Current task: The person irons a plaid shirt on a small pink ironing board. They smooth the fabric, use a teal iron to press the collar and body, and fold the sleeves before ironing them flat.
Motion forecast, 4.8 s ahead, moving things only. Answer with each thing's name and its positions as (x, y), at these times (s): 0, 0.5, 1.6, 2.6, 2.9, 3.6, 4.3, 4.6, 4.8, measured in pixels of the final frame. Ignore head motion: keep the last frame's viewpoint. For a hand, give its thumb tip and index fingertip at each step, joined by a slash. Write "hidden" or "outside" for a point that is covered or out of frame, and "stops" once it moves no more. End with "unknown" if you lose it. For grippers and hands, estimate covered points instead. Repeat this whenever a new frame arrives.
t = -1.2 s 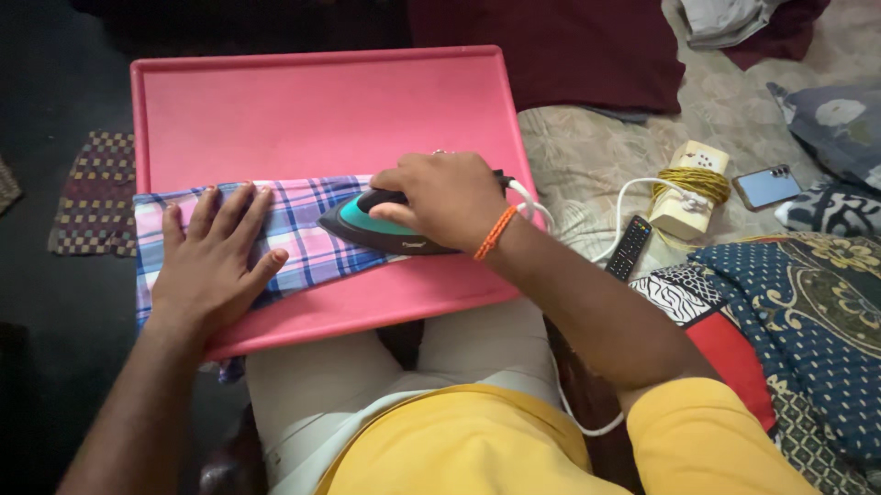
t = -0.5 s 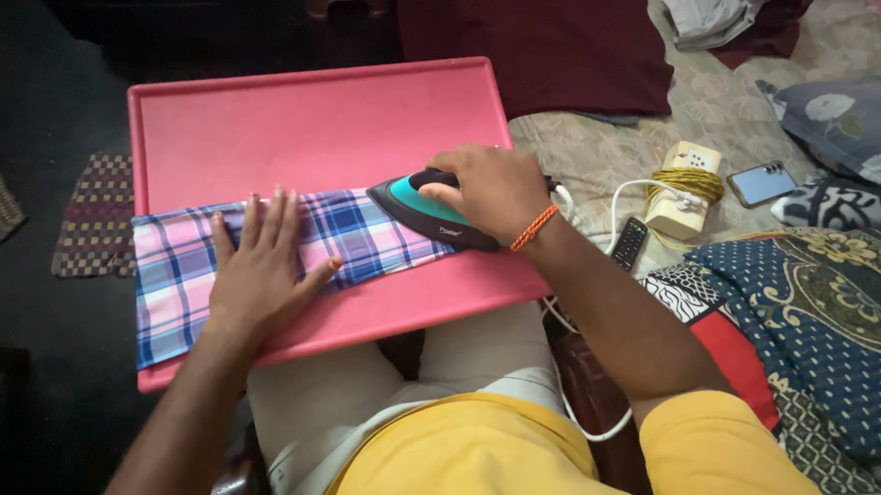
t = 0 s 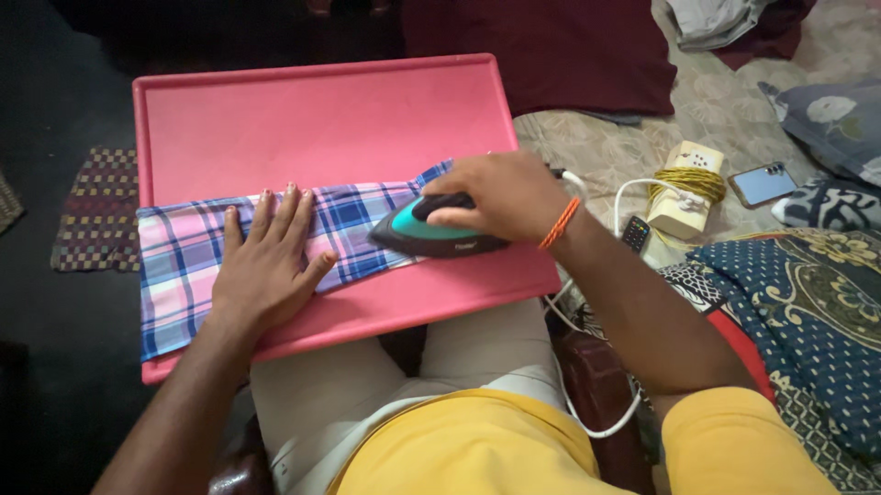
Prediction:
teal and black iron: (452, 224) (442, 227) (435, 201) (392, 203) (368, 211) (381, 248) (450, 188) (447, 215) (431, 223)
left hand: (334, 254)/(303, 192) (335, 256)/(304, 192) (312, 302)/(247, 195) (311, 306)/(239, 195) (311, 306)/(237, 194) (288, 269)/(243, 196) (297, 271)/(246, 194) (293, 274)/(242, 200) (292, 275)/(240, 201)
right hand: (433, 221)/(428, 190) (421, 229)/(419, 197) (402, 189)/(411, 163) (356, 195)/(366, 163) (333, 208)/(342, 175) (369, 256)/(366, 222) (418, 169)/(435, 145) (424, 211)/(427, 179) (405, 227)/(405, 193)

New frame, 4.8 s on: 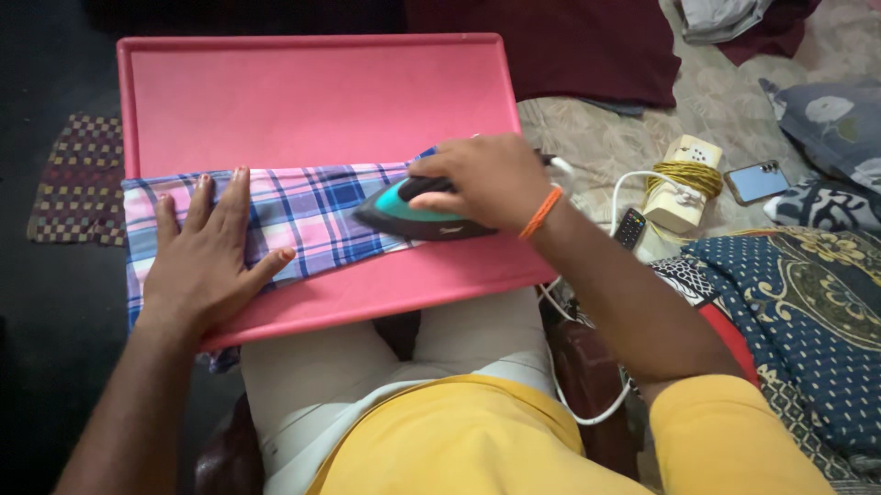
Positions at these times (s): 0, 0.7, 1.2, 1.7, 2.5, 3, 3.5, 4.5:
teal and black iron: (438, 206) (466, 202) (409, 238) (440, 193) (436, 196) (435, 211) (377, 225) (363, 225)
right hand: (412, 209)/(412, 174) (446, 196)/(453, 164) (390, 243)/(391, 206) (413, 182)/(425, 151) (407, 192)/(414, 161) (412, 207)/(417, 174) (351, 229)/(360, 193) (337, 230)/(347, 193)

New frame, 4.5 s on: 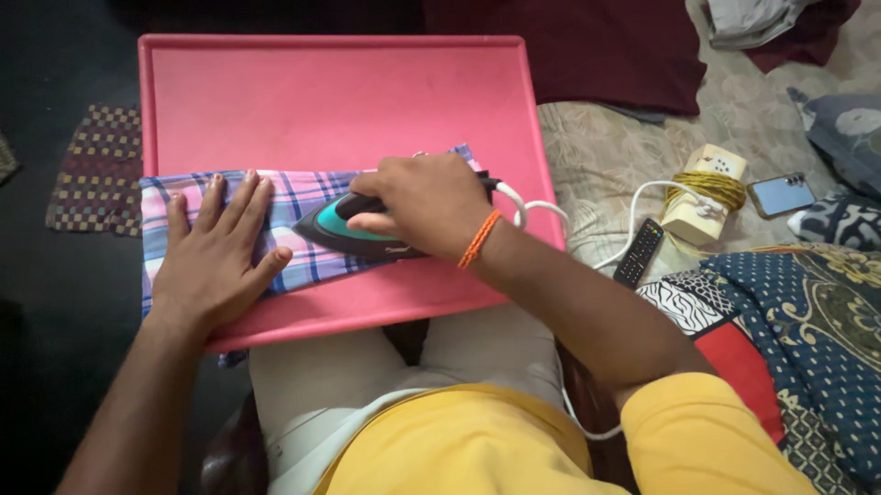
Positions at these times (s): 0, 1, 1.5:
teal and black iron: (379, 224) (623, 138) (671, 105)
left hand: (291, 249)/(261, 181) (442, 259)/(426, 171) (460, 249)/(452, 163)
right hand: (353, 229)/(363, 192) (630, 115)/(645, 107) (699, 95)/(714, 102)

